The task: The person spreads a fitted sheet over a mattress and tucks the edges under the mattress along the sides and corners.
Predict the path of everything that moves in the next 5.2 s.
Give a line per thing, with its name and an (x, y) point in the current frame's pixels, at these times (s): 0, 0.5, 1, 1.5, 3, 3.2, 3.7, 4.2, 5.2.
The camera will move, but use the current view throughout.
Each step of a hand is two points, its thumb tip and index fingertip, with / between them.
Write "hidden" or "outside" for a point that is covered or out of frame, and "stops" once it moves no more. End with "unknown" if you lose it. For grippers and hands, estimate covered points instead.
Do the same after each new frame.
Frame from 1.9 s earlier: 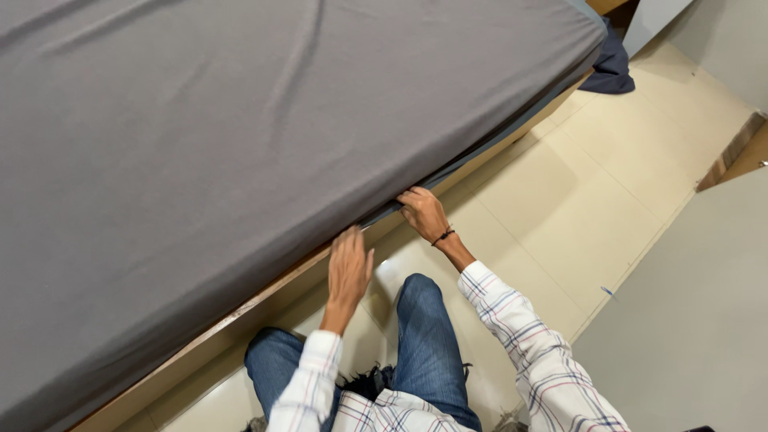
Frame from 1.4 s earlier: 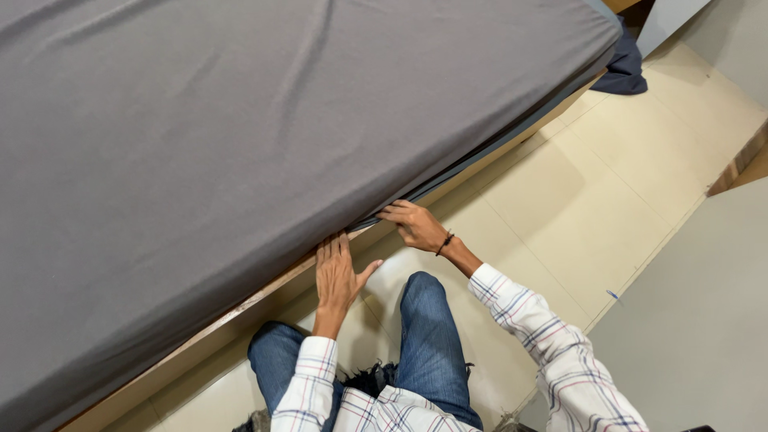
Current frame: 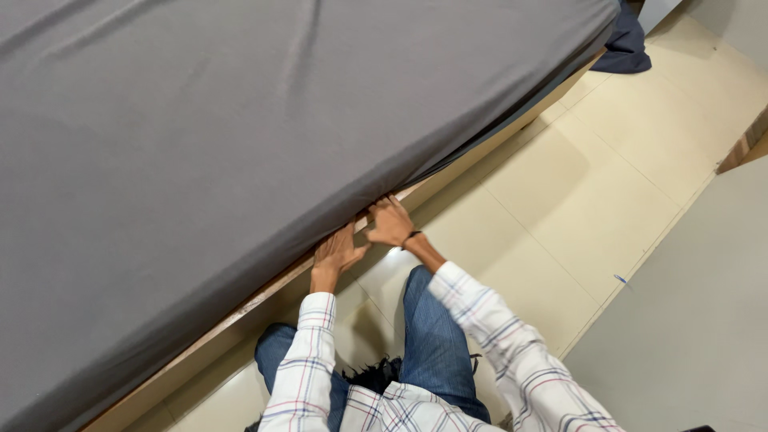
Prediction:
gray fitted sheet: (240, 138) (238, 130) (247, 124) (249, 122) (247, 128) (248, 131) (247, 133) (248, 133) (268, 116)
left hand: (372, 246)/(352, 211) (376, 242)/(350, 215) (377, 242)/(351, 221) (378, 244)/(353, 219) (378, 242)/(353, 223) (378, 242)/(353, 222) (378, 241)/(354, 218) (378, 246)/(352, 219) (425, 232)/(419, 190)
right hand: (369, 234)/(369, 210) (408, 192)/(416, 181) (438, 187)/(444, 171) (469, 141)/(441, 141) (461, 165)/(463, 167) (462, 160)/(457, 162) (474, 177)/(461, 179) (482, 147)/(442, 157) (475, 122)/(445, 127)

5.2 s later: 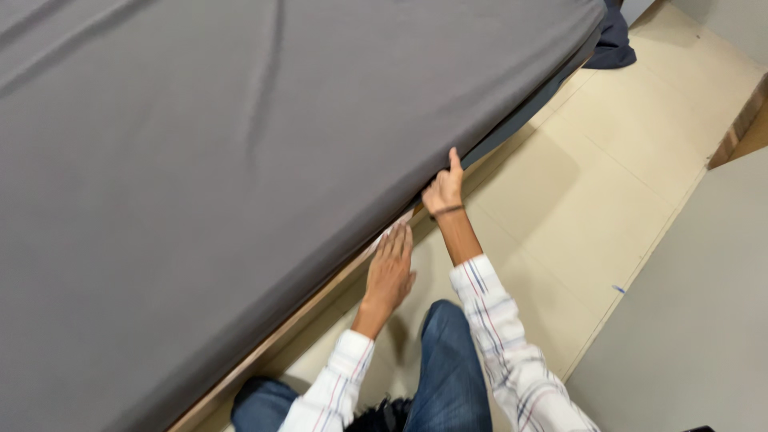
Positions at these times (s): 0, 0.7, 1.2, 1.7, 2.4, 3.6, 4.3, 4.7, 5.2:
gray fitted sheet: (228, 156) (285, 96) (289, 72) (305, 17) (411, 48) (422, 54) (409, 74) (401, 77) (380, 93)
left hand: (412, 274)/(403, 230) (447, 219)/(433, 175) (451, 218)/(432, 183) (473, 119)/(469, 90) (486, 139)/(488, 83) (502, 138)/(509, 105) (528, 135)/(493, 121) (485, 170)/(466, 161) (460, 185)/(426, 184)
right hand: (459, 149)/(427, 150) (498, 137)/(469, 135) (502, 108)/(479, 136) (471, 85)/(476, 52) (541, 85)/(544, 44) (511, 111)/(509, 69) (508, 106)/(512, 65) (500, 143)/(490, 137) (476, 175)/(459, 157)

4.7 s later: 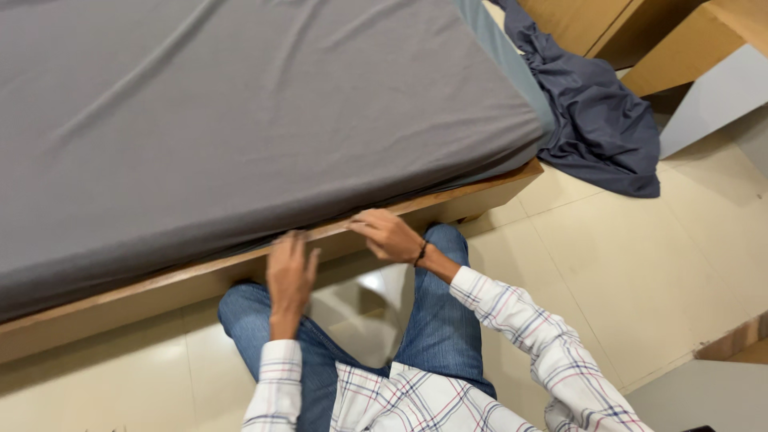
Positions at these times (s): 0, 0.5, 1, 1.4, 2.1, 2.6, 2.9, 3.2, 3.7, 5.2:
gray fitted sheet: (246, 120) (226, 130) (224, 130) (218, 131) (223, 138) (229, 129) (230, 129) (220, 122) (218, 124) (250, 105)
left hand: (323, 251)/(307, 233) (292, 256)/(259, 240) (272, 265)/(246, 245) (284, 270)/(246, 243) (280, 267)/(248, 246) (327, 266)/(294, 229) (329, 256)/(295, 226) (299, 246)/(299, 219) (260, 255)/(286, 215) (304, 252)/(307, 217)
right hand: (369, 228)/(350, 218) (328, 252)/(312, 225) (317, 262)/(285, 231) (318, 264)/(286, 229) (338, 240)/(325, 220) (358, 262)/(335, 217) (349, 260)/(331, 212) (342, 237)/(336, 210) (349, 232)/(339, 204) (498, 159)/(467, 154)

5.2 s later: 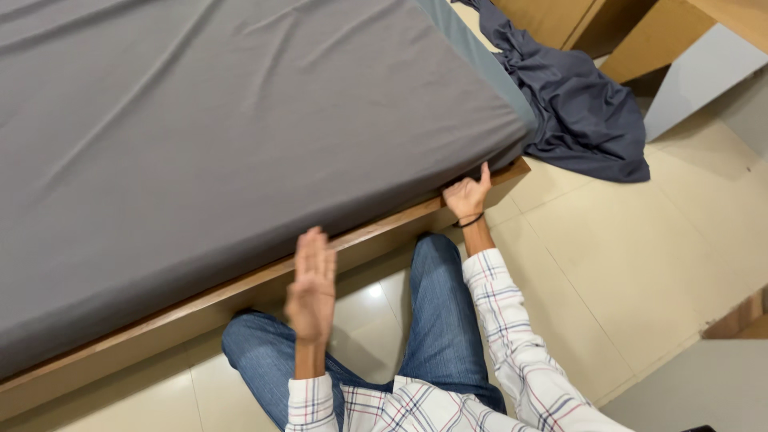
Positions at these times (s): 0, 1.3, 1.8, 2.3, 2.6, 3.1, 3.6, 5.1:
gray fitted sheet: (234, 132) (309, 110) (347, 76) (381, 46) (378, 23) (342, 0) (342, 12) (397, 1)
left hand: (297, 276)/(298, 240) (414, 179)/(403, 158) (460, 167)/(464, 110) (490, 95)/(491, 55) (490, 53)/(472, 24) (450, 44)/(428, 24) (429, 36)/(399, 16) (477, 76)/(465, 56)
right hand: (484, 161)/(454, 159) (505, 105)/(524, 99) (509, 85)/(512, 98) (515, 83)/(513, 95) (510, 77)/(517, 81) (422, 25)/(404, 20) (410, 14)/(384, 2) (439, 16)/(419, 3)

